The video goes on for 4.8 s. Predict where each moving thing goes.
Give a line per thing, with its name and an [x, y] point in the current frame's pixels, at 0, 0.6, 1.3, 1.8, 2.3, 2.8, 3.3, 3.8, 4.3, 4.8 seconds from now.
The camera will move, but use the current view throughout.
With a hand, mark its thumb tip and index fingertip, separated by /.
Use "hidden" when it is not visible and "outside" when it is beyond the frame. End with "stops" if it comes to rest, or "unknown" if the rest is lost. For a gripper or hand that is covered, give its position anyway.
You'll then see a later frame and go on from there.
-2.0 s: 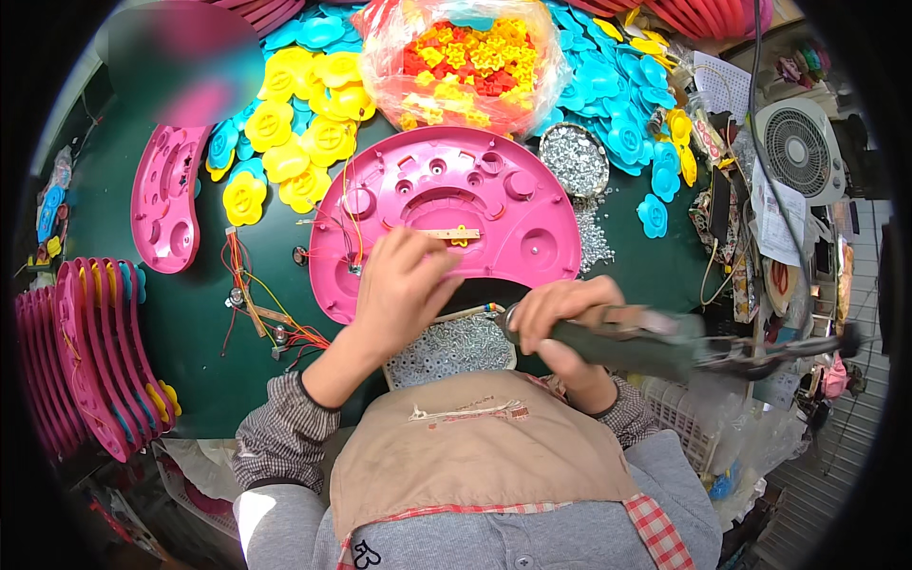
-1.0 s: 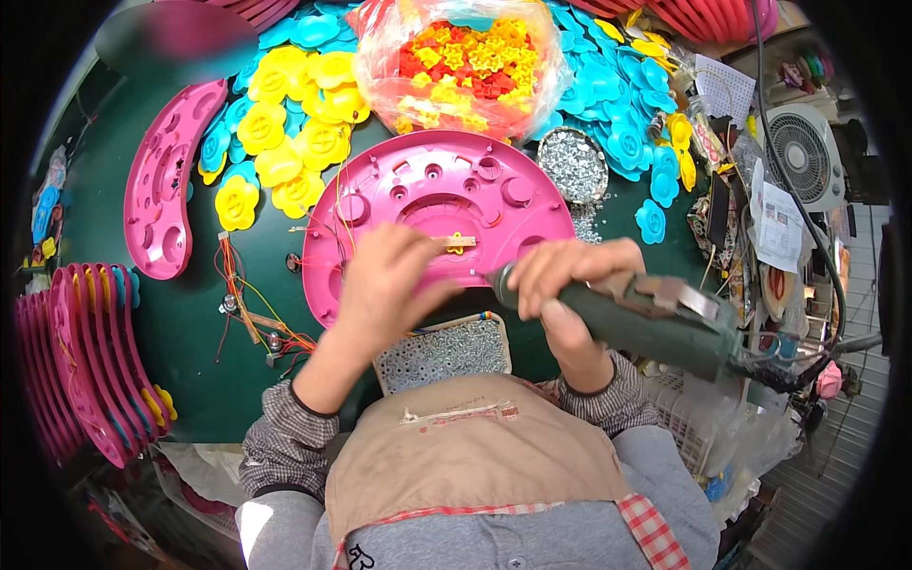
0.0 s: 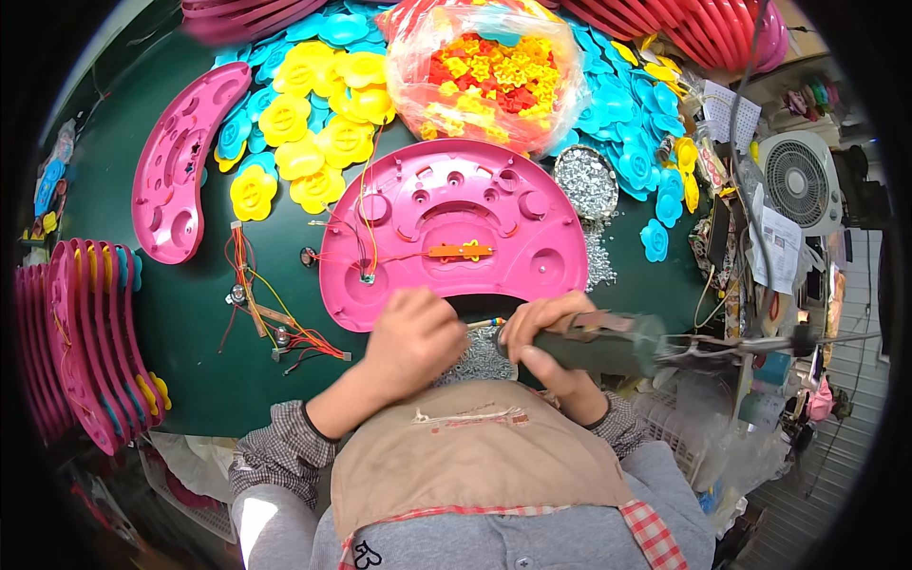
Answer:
dark green electric screwdriver: [591, 346] [635, 364] [560, 235] [575, 236] [576, 236] [649, 290] [649, 300] [677, 282] [664, 255] [685, 281]
small round black wired component: [308, 256] [308, 256] [308, 256] [308, 256] [306, 262] [481, 190] [479, 295] [515, 188] stops
left hand: [459, 348]/[461, 327] [471, 351]/[476, 337] [474, 330]/[455, 276] [443, 317]/[433, 280] [309, 273]/[304, 257] [466, 202]/[471, 183] [471, 297]/[495, 284] [512, 194]/[515, 177] [508, 194]/[498, 187] [506, 204]/[498, 187]
right hand: [517, 354]/[540, 317] [578, 387]/[618, 337] [469, 234]/[500, 191] [496, 229]/[520, 187] [505, 233]/[528, 195] [586, 271]/[619, 244] [586, 281]/[621, 258] [627, 248]/[661, 229] [611, 227]/[641, 202] [644, 250]/[679, 228]

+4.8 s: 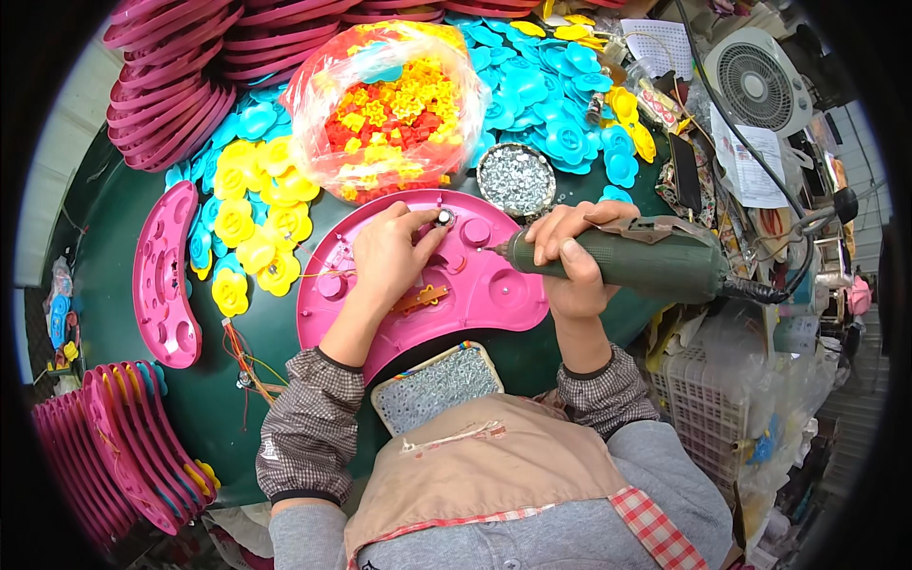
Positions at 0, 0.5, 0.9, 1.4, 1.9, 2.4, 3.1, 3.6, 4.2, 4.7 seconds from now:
dark green electric screwdriver: [620, 258] [590, 202] [628, 171] [623, 167] [684, 126] [669, 97] [624, 172] [588, 194] [532, 181] [508, 174]
left hand: [443, 233]/[433, 219] [476, 280]/[465, 272] [484, 292]/[475, 284] [535, 336]/[527, 326] [536, 224]/[526, 211] [519, 223]/[521, 214] [468, 265]/[463, 239] [468, 268]/[468, 245] [448, 261]/[435, 253] [448, 266]/[435, 254]
right hand: [561, 242]/[595, 203] [592, 279]/[624, 228] [604, 234]/[642, 200] [562, 168]/[586, 141] [634, 197]/[662, 163] [643, 215]/[667, 180] [603, 258]/[631, 207] [592, 263]/[626, 213] [505, 189]/[533, 152] [475, 189]/[488, 159]

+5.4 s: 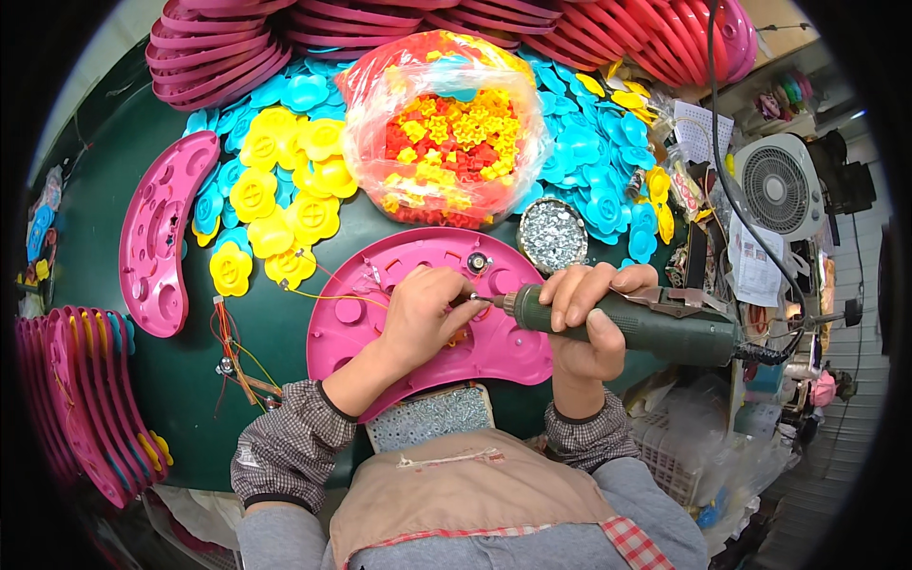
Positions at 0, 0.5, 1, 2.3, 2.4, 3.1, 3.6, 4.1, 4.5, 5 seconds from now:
dark green electric screwdriver: [630, 321] [597, 271] [544, 208] [693, 273] stops
left hand: [478, 311]/[463, 301] [478, 294]/[456, 265] [474, 294]/[458, 263] [372, 316]/[366, 295] [381, 310]/[374, 280] [445, 292]/[445, 283] [390, 291]/[387, 282] [396, 338]/[394, 327] [403, 333]/[401, 321] [374, 334]/[374, 328]
right hand: [593, 316]/[622, 274] [541, 250]/[577, 219] [487, 220]/[504, 189] [401, 300]/[409, 295] [412, 297]/[417, 297] [463, 312]/[449, 309] [492, 308]/[490, 303] [438, 274]/[434, 267] [435, 312]/[424, 288] [497, 306]/[493, 299]

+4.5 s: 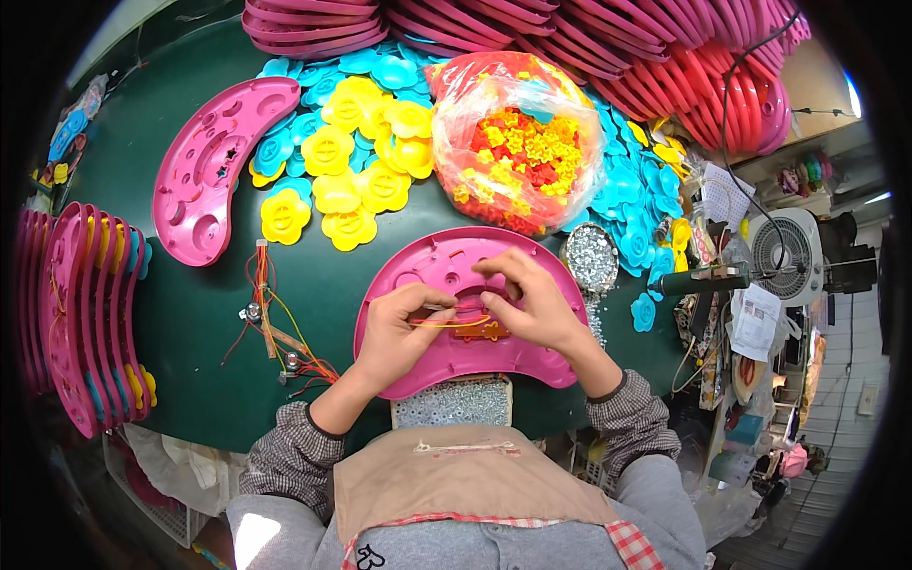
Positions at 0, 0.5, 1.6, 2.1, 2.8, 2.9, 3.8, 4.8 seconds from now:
pink curved plastic toy panel: [470, 308] [470, 308] [470, 308] [482, 307] [41, 213] hidden [54, 321] [54, 321]
narrow circuit board with wires: [479, 331] [479, 331] [479, 331] [479, 331] [33, 259] hidden hidden hidden
yellow plastic flower: [285, 217] [285, 217] [285, 217] [285, 217] [285, 217] [285, 217] [299, 206] [367, 304]
left hand: [449, 312]/[449, 301] [416, 310]/[417, 304] [445, 289]/[445, 280] [403, 358]/[406, 321] [77, 359]/[56, 339] [64, 386]/[46, 372] [308, 215]/[294, 177] [365, 327]/[387, 288]
right hand: [481, 299]/[474, 276] [535, 306]/[532, 298] [517, 313]/[504, 287] [581, 322]/[589, 308] [587, 290]/[581, 286] [574, 287]/[568, 284] [480, 313]/[476, 307] [447, 360]/[437, 313]

